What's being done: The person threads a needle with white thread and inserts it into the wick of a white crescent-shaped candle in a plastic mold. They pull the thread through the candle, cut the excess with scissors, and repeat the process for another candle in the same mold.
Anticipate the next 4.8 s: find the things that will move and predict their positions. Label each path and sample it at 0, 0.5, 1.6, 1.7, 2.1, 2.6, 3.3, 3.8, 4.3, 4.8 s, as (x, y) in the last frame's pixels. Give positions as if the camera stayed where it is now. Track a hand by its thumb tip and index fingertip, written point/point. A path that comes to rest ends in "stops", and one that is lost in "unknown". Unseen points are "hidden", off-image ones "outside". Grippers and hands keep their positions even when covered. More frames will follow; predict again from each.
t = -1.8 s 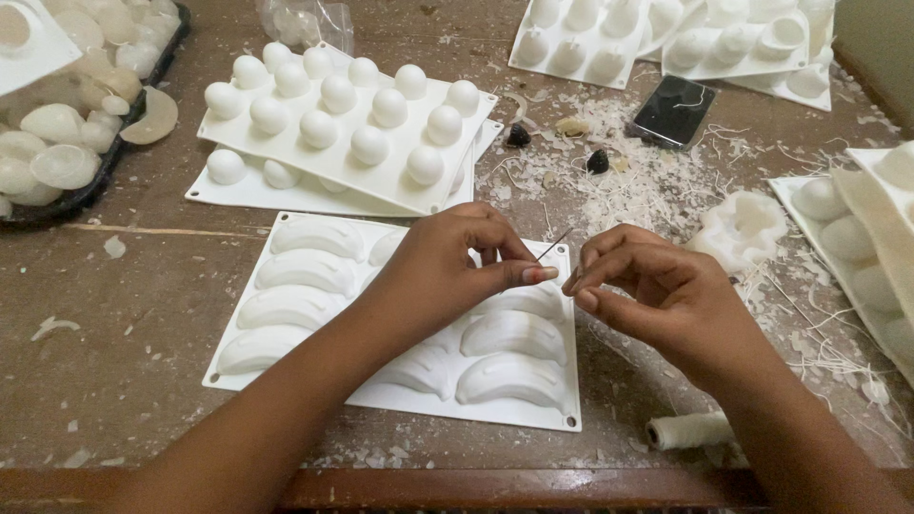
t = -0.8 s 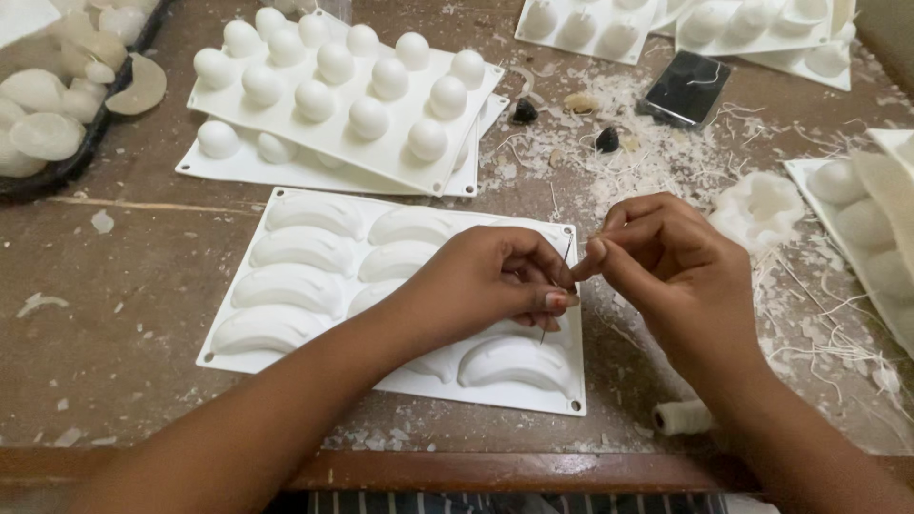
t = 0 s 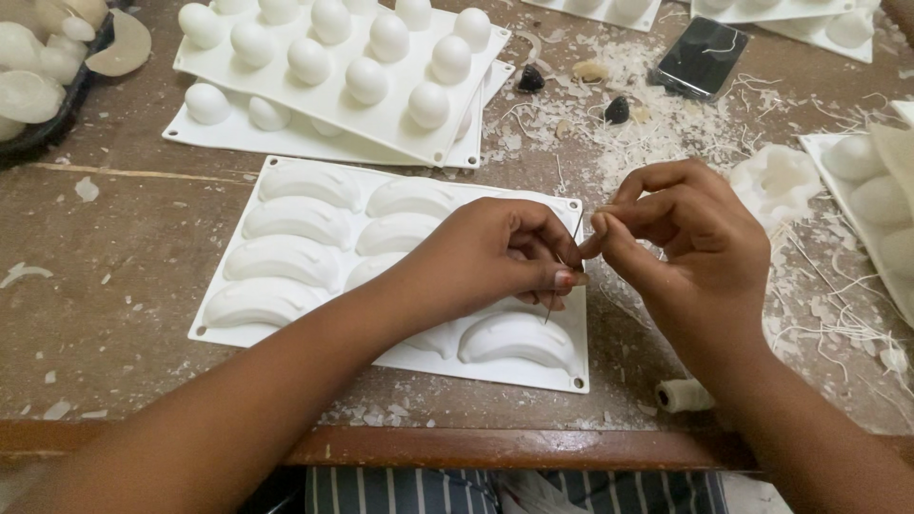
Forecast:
long metal needle: (564, 268) (564, 268) (557, 278) (555, 279) (583, 247) (581, 247) hidden hidden hidden (562, 285)
strand of white thread: (588, 228) (585, 229) (580, 236) (583, 236) (609, 239) (612, 238) (603, 275) (597, 299) (608, 311) (585, 299)
left hand: (566, 277)/(570, 265) (568, 276)/(569, 266) (572, 282)/(573, 265) (569, 284)/(570, 268) (560, 278)/(570, 265) (557, 278)/(565, 260) (523, 271)/(529, 261) (513, 284)/(520, 278) (524, 270)/(531, 271) (524, 274)/(531, 273)
right hand: (602, 221)/(610, 228) (598, 225)/(604, 227) (593, 242)/(588, 226) (598, 235)/(594, 233) (629, 210)/(614, 216) (616, 226)/(607, 237) (648, 273)/(658, 290) (668, 303)/(678, 316) (680, 279)/(662, 267) (598, 312)/(589, 302)

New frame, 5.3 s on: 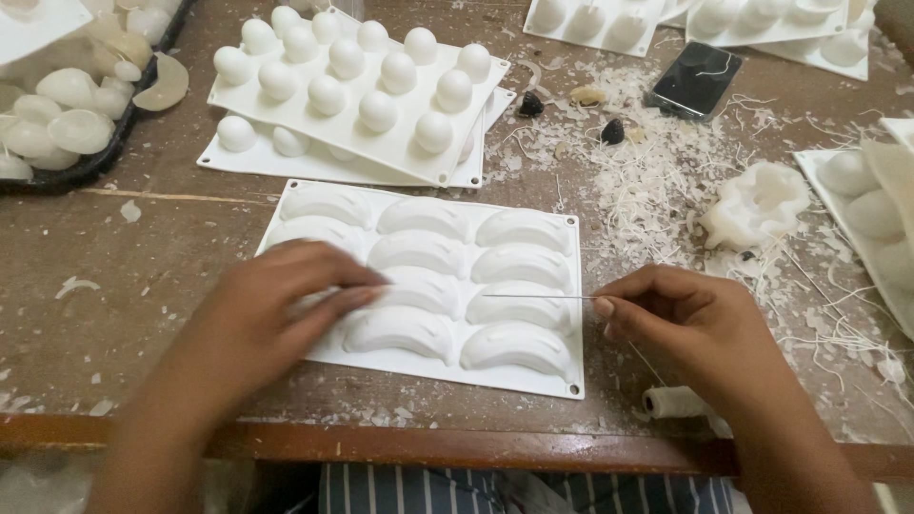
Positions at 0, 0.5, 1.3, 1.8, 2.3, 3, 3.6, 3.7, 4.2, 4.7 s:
long metal needle: (540, 297) (540, 297) (541, 307) (553, 314) (559, 316) (568, 304) (531, 281) (532, 278) (519, 301) (518, 305)
strand of white thread: (637, 353) (644, 356) (646, 350) (646, 355) (656, 367) (652, 361) (609, 334) (614, 338) (613, 345) (596, 356)
left hand: (361, 302)/(369, 295) (111, 313)/(100, 319) (95, 324)/(94, 332) (310, 369)/(300, 329) (456, 394)/(490, 365) (461, 382)/(471, 360) (471, 358)/(492, 320) (466, 345)/(489, 310) (503, 319)/(480, 306) (501, 298)/(480, 286)
right hand: (603, 308)/(601, 309) (605, 313)/(600, 308) (606, 309)/(602, 312) (612, 300)/(610, 300) (625, 312)/(615, 302) (628, 295)/(626, 288) (550, 225)/(547, 242) (550, 230)/(550, 243) (525, 259)/(525, 269) (565, 338)/(537, 309)

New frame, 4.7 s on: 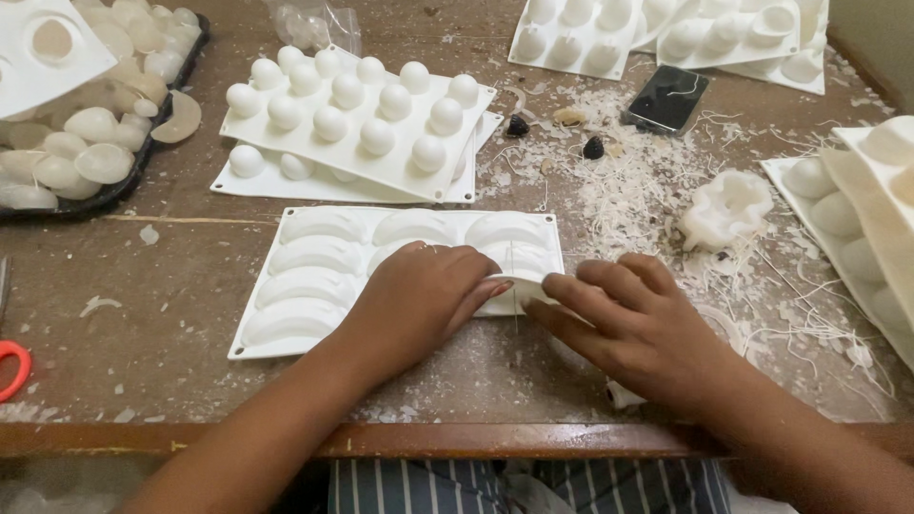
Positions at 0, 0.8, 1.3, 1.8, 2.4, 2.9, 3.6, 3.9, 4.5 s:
strand of white thread: (582, 330) (545, 342) (545, 342) (563, 293) (570, 285) (584, 247) (603, 238) (606, 252) (607, 256)
left hand: (500, 290)/(481, 281) (502, 293)/(481, 284) (498, 300)/(485, 278) (495, 324)/(494, 296) (497, 315)/(494, 288) (495, 289)/(484, 277) (492, 278)/(476, 274) (493, 280)/(478, 277) (495, 292)/(484, 280)
right hand: (559, 328)/(532, 301) (578, 444)/(557, 421) (618, 280)/(610, 267) (554, 299)/(558, 297) (561, 299)/(566, 296) (601, 240)/(598, 258) (634, 223)/(632, 242) (630, 248)/(635, 260) (636, 251)/(639, 255)

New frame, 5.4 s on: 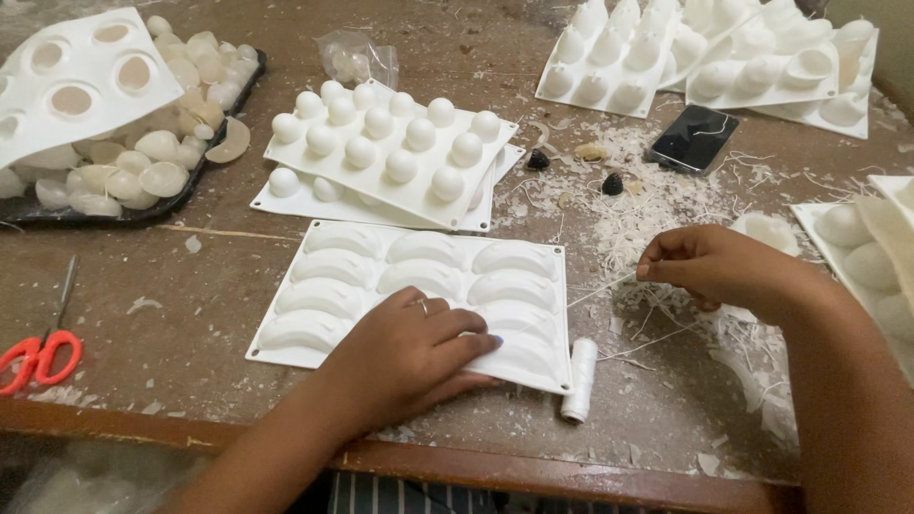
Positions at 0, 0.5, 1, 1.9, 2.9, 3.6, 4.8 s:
strand of white thread: (607, 287) (608, 298) (602, 310) (587, 339) (584, 348) (547, 311) (538, 312)
red-handled scissors: (49, 334) (67, 297) (64, 330) (448, 362) (705, 344) (623, 390) (569, 348)
left hand: (490, 385)/(493, 344) (146, 320)/(43, 307) (96, 341)/(54, 332) (451, 365)/(441, 286) (563, 370)/(583, 333) (563, 298)/(587, 281) (559, 302)/(583, 283)
right hand: (637, 273)/(644, 286) (649, 279)/(659, 290) (608, 375)/(613, 348) (512, 427)/(498, 394) (718, 399)/(722, 369) (669, 458)/(688, 414) (602, 413)/(616, 348)

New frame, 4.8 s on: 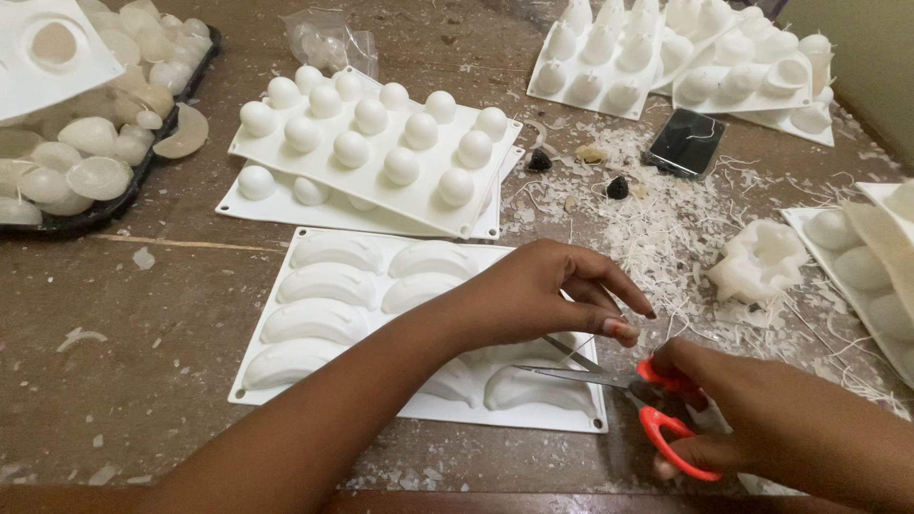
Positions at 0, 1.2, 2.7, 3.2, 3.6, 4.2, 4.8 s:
strand of white thread: (586, 341) (639, 331) (643, 319) (639, 323) (605, 301) (572, 336) (572, 326)
red-handled scissors: (634, 387) (680, 461) (415, 471) outside outside outside outside
left hand: (624, 335)/(641, 311) (618, 322)/(639, 304) (657, 315)/(684, 292) (679, 311)/(693, 297) (637, 282)/(649, 270) (607, 310)/(618, 301) (583, 293)/(605, 297)
right hand: (660, 452)/(657, 375) (720, 487)/(719, 448) (460, 454)/(448, 415) outside/(26, 383) outside (720, 324)/(714, 302) (631, 323)/(618, 295)

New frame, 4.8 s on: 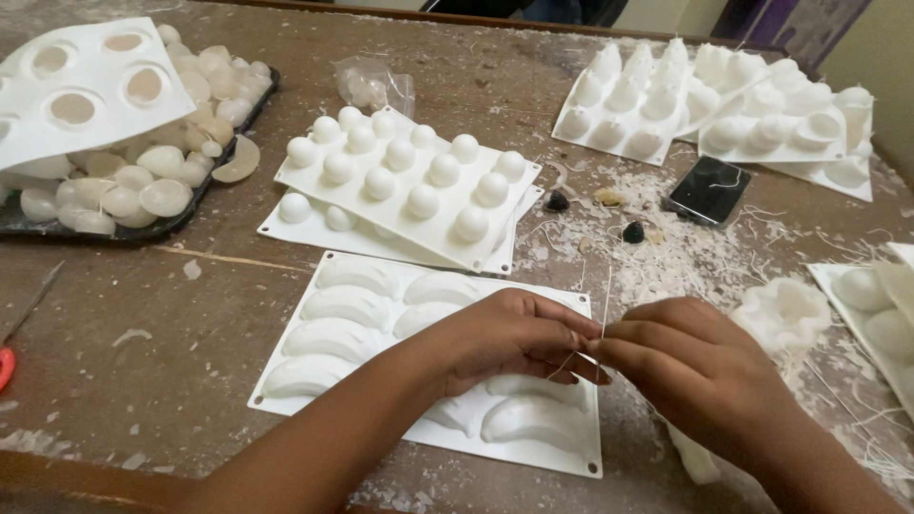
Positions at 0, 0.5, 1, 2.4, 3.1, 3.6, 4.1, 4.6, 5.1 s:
long metal needle: (603, 331) (575, 343) (573, 352) (594, 320) (619, 340) (618, 345) (618, 341) (572, 348) (577, 373)
left hand: (575, 333)/(600, 339) (577, 298)/(599, 331) (559, 292)/(582, 316) (558, 261)/(615, 280) (567, 267)/(636, 279) (579, 266)/(653, 286) (592, 266)/(640, 310) (594, 294)/(625, 324) (606, 339)/(631, 350)
right hand: (616, 367)/(602, 338) (596, 391)/(579, 360) (601, 390)/(572, 370) (646, 348)/(642, 329) (607, 380)/(596, 350) (618, 395)/(611, 367) (620, 397)/(616, 366) (640, 380)/(632, 352) (634, 342)/(640, 323)

